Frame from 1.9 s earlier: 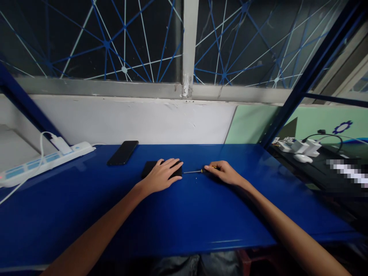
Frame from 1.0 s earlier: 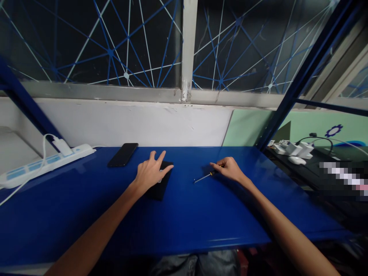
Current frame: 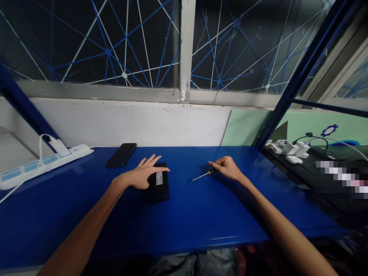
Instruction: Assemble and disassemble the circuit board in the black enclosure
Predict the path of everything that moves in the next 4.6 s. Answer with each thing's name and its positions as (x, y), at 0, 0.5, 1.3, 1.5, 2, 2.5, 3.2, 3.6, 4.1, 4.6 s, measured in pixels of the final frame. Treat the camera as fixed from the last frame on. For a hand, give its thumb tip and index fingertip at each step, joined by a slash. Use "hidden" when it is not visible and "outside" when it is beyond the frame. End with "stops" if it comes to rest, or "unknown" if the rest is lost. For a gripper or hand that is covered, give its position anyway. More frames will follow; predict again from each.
black enclosure with yellow ports: (158, 182) (164, 178) stops
left hand: (144, 181)/(169, 170) (171, 179)/(173, 166) (183, 178)/(187, 179) (183, 178)/(187, 179) (185, 181)/(188, 176) (185, 195)/(186, 170) (185, 195)/(186, 170) (185, 195)/(186, 171) (186, 193)/(186, 171) (187, 192)/(187, 170)
right hand: (209, 163)/(223, 171) (208, 159)/(223, 167) (204, 163)/(217, 171) (205, 163)/(217, 172) (205, 163)/(215, 173) (205, 162)/(216, 173) (204, 169)/(209, 171) (206, 169)/(211, 177) stops

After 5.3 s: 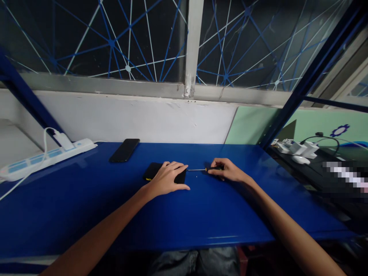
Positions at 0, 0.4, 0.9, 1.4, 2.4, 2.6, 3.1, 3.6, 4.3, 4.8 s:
black and yellow screwdriver: (206, 170) (206, 170) (206, 169) (206, 169) (206, 170) (206, 169) (206, 170) (206, 171) (214, 170) (207, 172)
left hand: (190, 189)/(190, 166) (191, 189)/(190, 167) (190, 188)/(190, 167) (190, 188)/(190, 167) (190, 189)/(190, 167) (190, 189)/(190, 167) (189, 189)/(189, 166) (189, 189)/(190, 164) (191, 184)/(192, 169) (190, 176)/(187, 177)
right hand: (209, 172)/(211, 171) (209, 175)/(211, 170) (209, 173)/(212, 170) (210, 173)/(212, 171) (210, 172)/(213, 173) (209, 171)/(211, 173) (209, 166)/(212, 177) (207, 172)/(208, 174) (211, 164)/(218, 171) (206, 167)/(210, 173)

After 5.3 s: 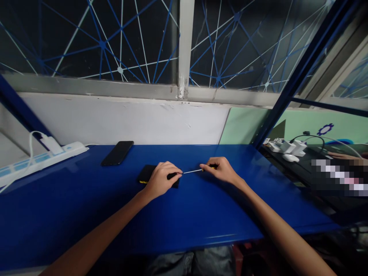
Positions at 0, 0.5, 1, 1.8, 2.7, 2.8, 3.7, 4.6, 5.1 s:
black and yellow screwdriver: (202, 169) (201, 170) (199, 177) stops
left hand: (182, 174)/(183, 175) (183, 175)/(184, 175) (175, 188)/(182, 169) (177, 186)/(181, 169) (179, 183)/(183, 168) stops
right hand: (201, 165)/(205, 172) (200, 169)/(205, 172) (198, 175)/(207, 181) (200, 183)/(203, 177) (203, 177)/(206, 181) (203, 182)/(204, 177) (202, 178)/(205, 181) (202, 175)/(206, 183) (201, 176)/(206, 184)

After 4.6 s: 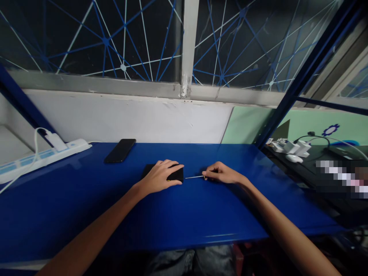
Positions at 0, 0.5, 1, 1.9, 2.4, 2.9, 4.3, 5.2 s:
black and yellow screwdriver: (204, 176) (204, 177) (202, 177) (203, 178) (203, 178) (204, 168) (209, 171) (209, 171)
black smartphone: (120, 150) (120, 150) (120, 150) (120, 150) (120, 150) (120, 150) (179, 157) (180, 157)
left hand: (182, 182)/(185, 166) (181, 182)/(184, 166) (181, 182)/(184, 166) (181, 182)/(184, 164) (181, 182)/(185, 162) (135, 146)/(125, 140) (186, 164)/(179, 157) (183, 161)/(178, 154)
right hand: (204, 174)/(208, 182) (204, 174)/(208, 183) (203, 176)/(209, 184) (201, 184)/(205, 180) (202, 180)/(207, 183) (204, 171)/(207, 169) (190, 150)/(184, 161) (190, 150)/(181, 156)

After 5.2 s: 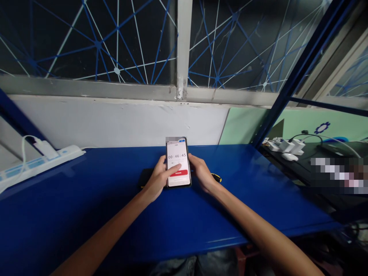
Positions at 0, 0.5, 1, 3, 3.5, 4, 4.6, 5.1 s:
black and yellow screwdriver: (208, 173) hidden hidden (203, 170) (204, 164) (201, 166) (199, 169) (199, 169)
black smartphone: (178, 162) (187, 172) (192, 180) hidden hidden (128, 158) stops
left hand: (182, 165)/(176, 158) (184, 174)/(181, 161) (187, 180)/(187, 164) unknown
right hand: (188, 154)/(180, 159) (190, 153)/(191, 152) unknown

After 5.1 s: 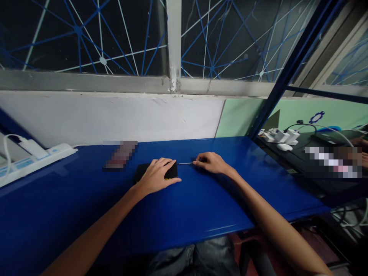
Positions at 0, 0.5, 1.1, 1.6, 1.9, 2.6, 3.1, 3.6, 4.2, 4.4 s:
left hand: (180, 180)/(179, 163) (181, 181)/(180, 164) (181, 183)/(179, 164) (181, 184)/(179, 165) (180, 184)/(179, 164) (180, 184)/(178, 164) (179, 184)/(178, 164) (180, 183)/(179, 164) (181, 186)/(182, 173) (181, 185)/(181, 173)
right hand: (194, 163)/(197, 165) (196, 165)/(198, 169) (193, 163)/(203, 172) (193, 171)/(201, 166) (193, 165)/(198, 165) (194, 167)/(198, 166) (197, 169)/(199, 164) (195, 170)/(200, 166) (195, 164)/(200, 166) (196, 168)/(200, 165)

